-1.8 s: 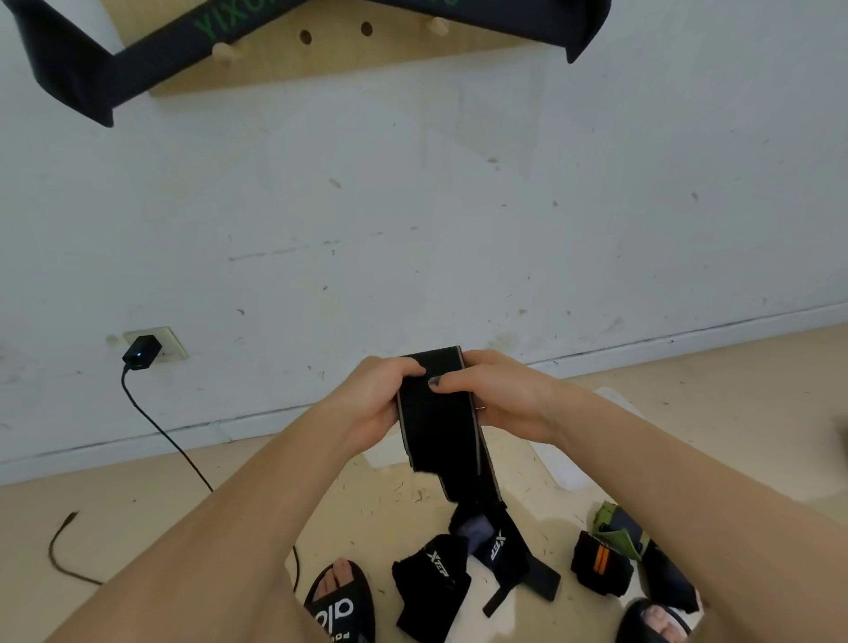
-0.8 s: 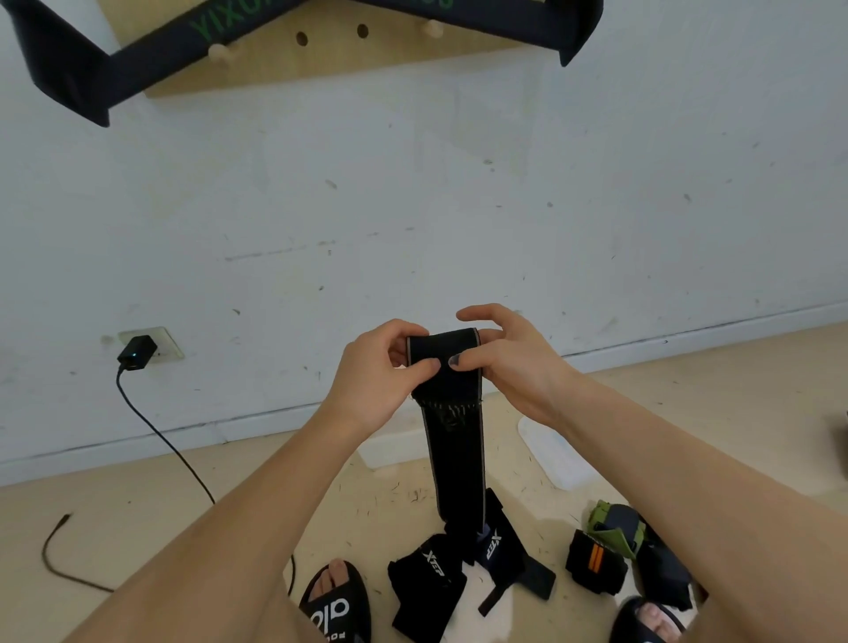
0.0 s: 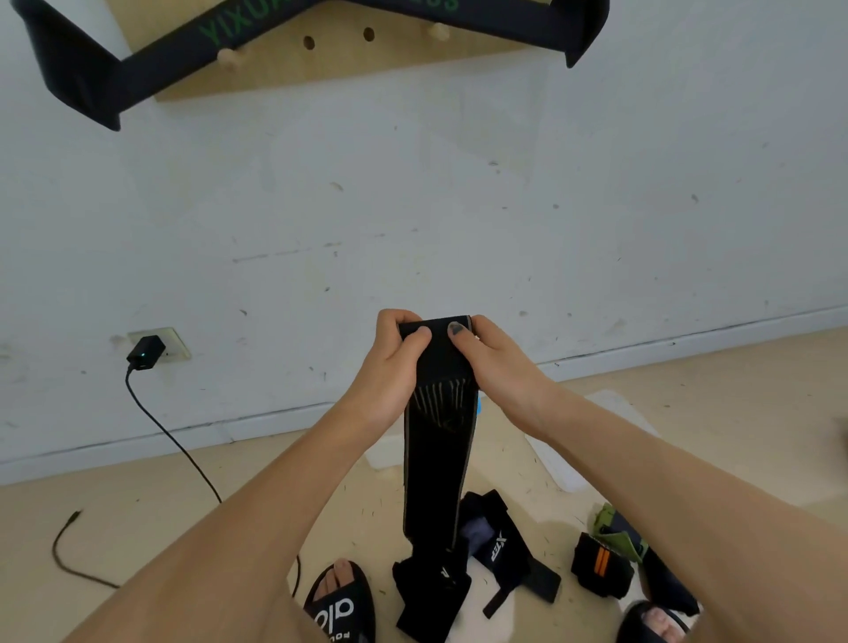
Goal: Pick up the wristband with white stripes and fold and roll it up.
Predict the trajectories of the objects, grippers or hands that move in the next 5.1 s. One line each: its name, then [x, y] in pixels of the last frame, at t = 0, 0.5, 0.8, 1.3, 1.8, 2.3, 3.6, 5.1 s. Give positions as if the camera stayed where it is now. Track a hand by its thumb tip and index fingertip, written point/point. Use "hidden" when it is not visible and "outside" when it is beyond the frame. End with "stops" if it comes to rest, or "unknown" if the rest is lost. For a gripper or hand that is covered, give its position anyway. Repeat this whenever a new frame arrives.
black wristband with white stripes: [440, 418] [443, 417] [437, 396] [449, 423] [446, 410] [456, 422] [450, 396] [449, 401]
left hand: [420, 325]/[421, 321] [417, 331]/[424, 323] [417, 330]/[429, 320] [420, 333]/[440, 328] [431, 344]/[446, 342] [426, 342]/[432, 341] [423, 343]/[434, 322] [427, 325]/[430, 320]
right hand: [451, 324]/[442, 344] [450, 327]/[439, 322] [448, 332]/[435, 325] [444, 331]/[437, 330] [452, 337]/[447, 338] [447, 335]/[435, 332] stops

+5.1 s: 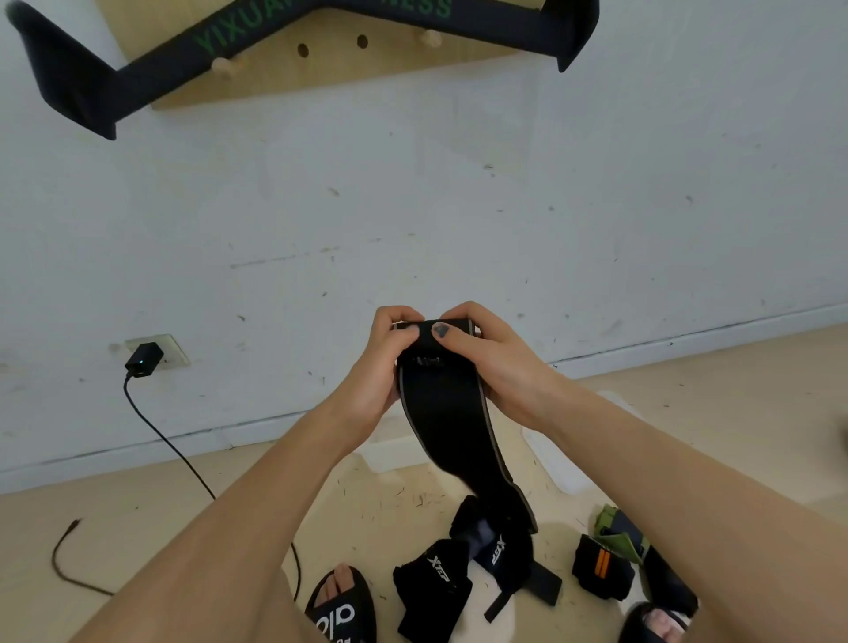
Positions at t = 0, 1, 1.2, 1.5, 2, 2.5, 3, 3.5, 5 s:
black wristband with white stripes: [445, 404] [435, 385] [441, 397] [437, 381] [431, 391] [416, 375] [440, 393] [435, 378] [408, 337]
left hand: [422, 329]/[425, 324] [410, 347]/[416, 325] [410, 335]/[419, 327] [407, 352]/[417, 325] [400, 351]/[411, 324] [393, 334]/[398, 313] [422, 348]/[418, 320] [415, 351]/[418, 321] [400, 348]/[397, 324]
right hand: [434, 328]/[434, 334] [428, 328]/[430, 336] [428, 337]/[432, 331] [428, 326]/[429, 335] [425, 330]/[425, 335] [462, 289]/[452, 303] [432, 320]/[432, 333] [432, 319]/[430, 333] [436, 358]/[421, 355]

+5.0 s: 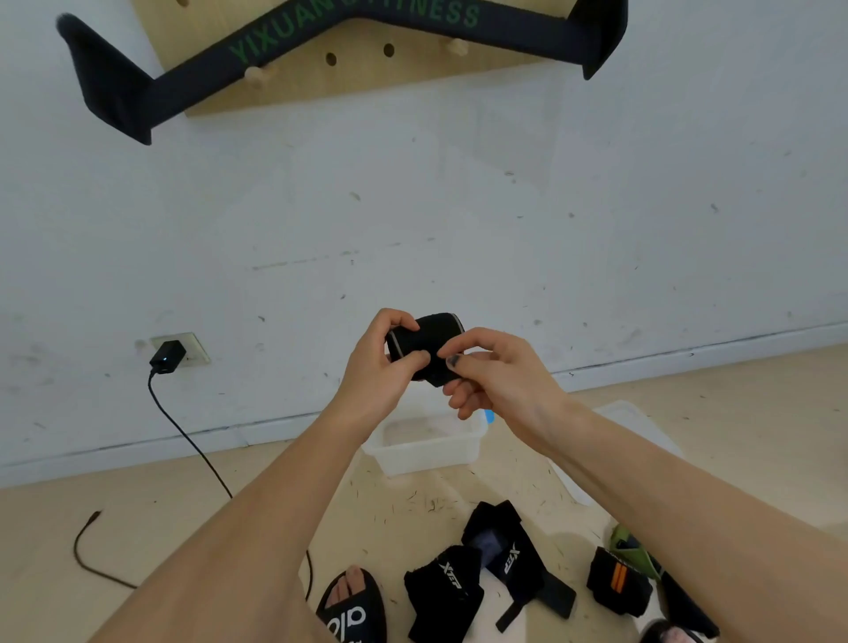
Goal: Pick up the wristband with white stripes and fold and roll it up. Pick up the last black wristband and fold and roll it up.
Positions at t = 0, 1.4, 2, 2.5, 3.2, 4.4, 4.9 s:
black wristband with white stripes: [429, 342] [457, 367] [465, 374] [469, 383] [502, 430] [570, 511] [587, 517]
left hand: [421, 353]/[418, 329] [454, 340]/[437, 363] [451, 346]/[454, 333] [460, 346]/[465, 361] [481, 396]/[490, 410] [500, 555]/[487, 521] [481, 537]/[488, 522]
right hand: [456, 363]/[442, 360] [468, 336]/[453, 349] [483, 330]/[484, 323] [486, 337]/[477, 337] [488, 458]/[493, 414] [573, 519]/[583, 507] [547, 529]/[540, 517]

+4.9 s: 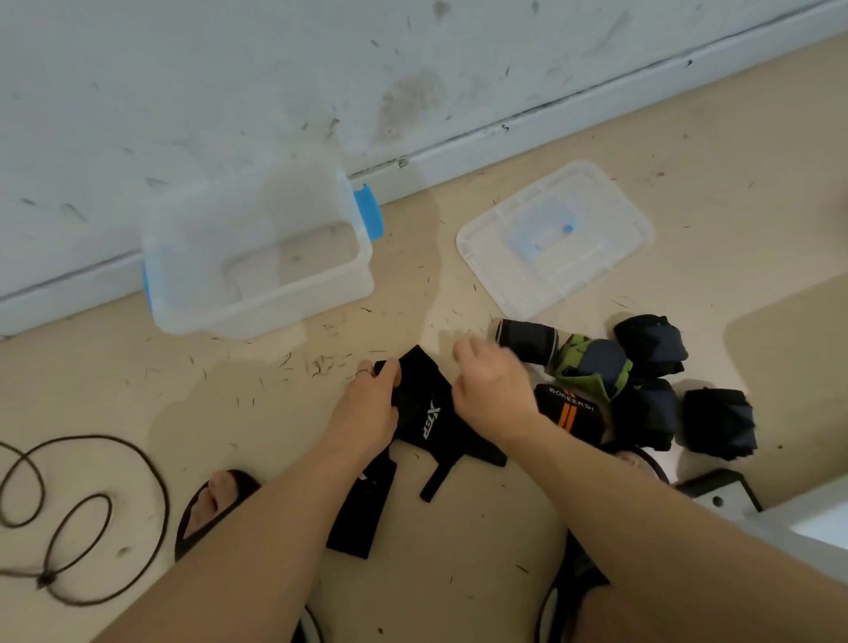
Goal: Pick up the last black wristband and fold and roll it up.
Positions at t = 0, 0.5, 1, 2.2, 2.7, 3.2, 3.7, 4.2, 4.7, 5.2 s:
black XTEP wristband: [429, 411] [415, 403] [384, 433] hidden hidden hidden hidden hidden hidden hidden
black XTEP wristband: [363, 501] [363, 501] [337, 518] hidden hidden hidden hidden hidden hidden hidden
left hand: [386, 406]/[392, 384] [384, 418]/[378, 393] [335, 415]/[339, 409] unknown
right hand: [473, 380]/[465, 365] [433, 420]/[443, 401] [405, 420]/[397, 411] [358, 320]/[329, 336] unknown

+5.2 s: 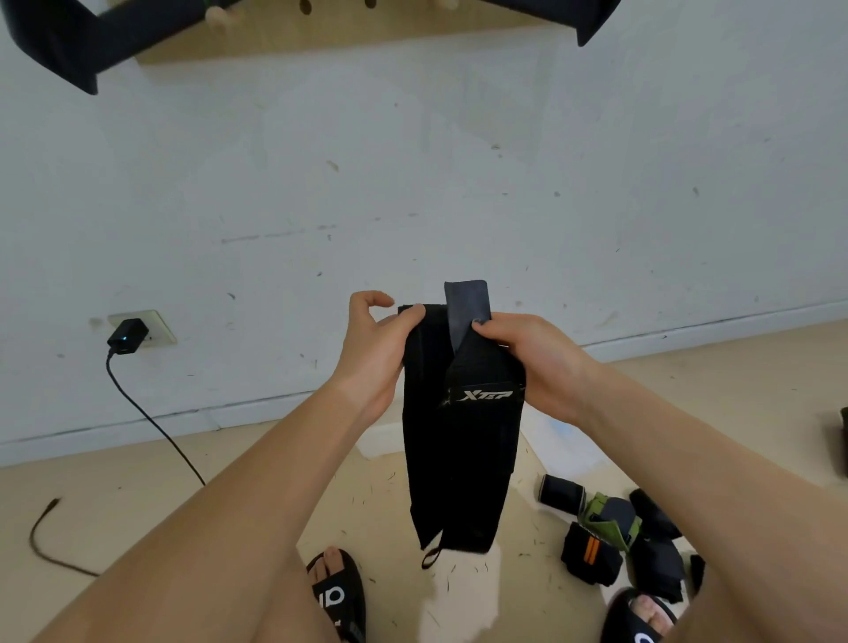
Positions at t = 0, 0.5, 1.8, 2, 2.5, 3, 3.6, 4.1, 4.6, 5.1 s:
black XTEP wristband: [423, 398] [426, 373] [418, 395] [420, 402] [421, 378] [429, 426] [431, 426] [442, 425] [468, 419] [465, 404]
black XTEP wristband: [482, 418] [489, 399] [472, 408] [468, 407] [451, 402] [455, 413] [459, 410] [461, 404] [448, 399] [456, 391]
left hand: [420, 309]/[402, 300] [416, 310]/[433, 292] [423, 298]/[438, 282] [422, 297]/[439, 281] [427, 298]/[442, 282] [436, 295]/[449, 289] [459, 302]/[455, 310] [427, 296]/[448, 299] [431, 296]/[446, 300] [433, 303]/[447, 304]
right hand: [479, 329]/[453, 334] [481, 315]/[467, 327] [453, 322]/[443, 341] [451, 316]/[442, 345] [458, 303]/[467, 311] [462, 299]/[444, 318] [481, 285]/[464, 299] [459, 300]/[440, 304] [459, 296]/[435, 312] [458, 312]/[438, 326]

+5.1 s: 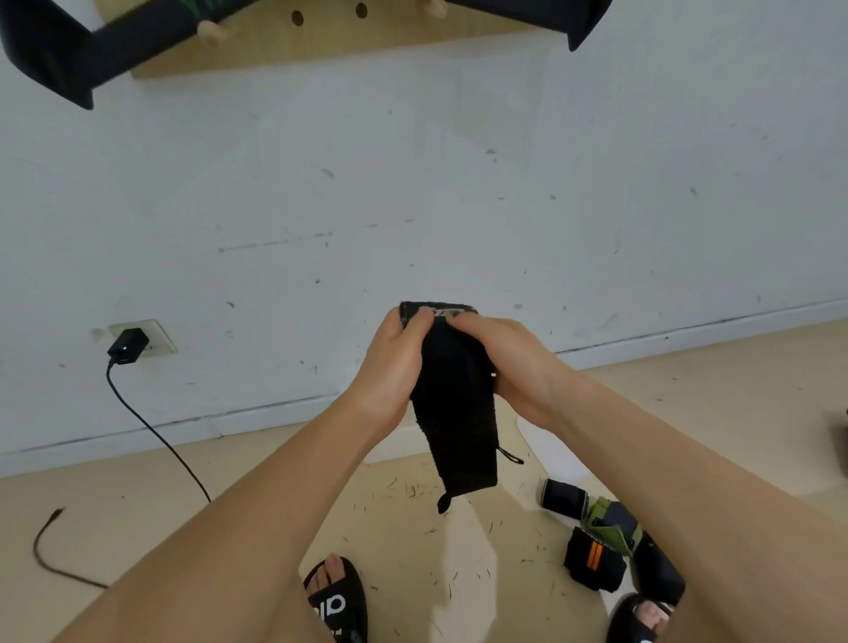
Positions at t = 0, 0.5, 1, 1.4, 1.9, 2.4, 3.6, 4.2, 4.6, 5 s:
black XTEP wristband: [461, 411] [451, 399] [469, 394] [494, 407] [473, 393] [471, 425] [451, 392] [447, 398] [448, 399] [446, 406]
black XTEP wristband: [452, 398] [447, 413] [476, 397] [467, 407] [454, 406] [454, 445] [438, 447] [436, 452] [440, 454] [445, 454]
left hand: [427, 309]/[441, 310] [444, 320]/[455, 311] [434, 331]/[464, 418] [477, 377]/[481, 359] [450, 381]/[462, 356] [463, 383]/[463, 353] [435, 330]/[432, 340] [418, 321]/[433, 305] [416, 316]/[443, 311] [422, 312]/[441, 306]
right hand: [452, 318]/[433, 333] [464, 314]/[448, 321] [487, 296]/[469, 306] [493, 295]/[464, 314] [482, 321]/[465, 320] [480, 342]/[489, 321] [468, 336]/[461, 325] [454, 320]/[444, 321] [473, 316]/[459, 316] [467, 329]/[461, 280]

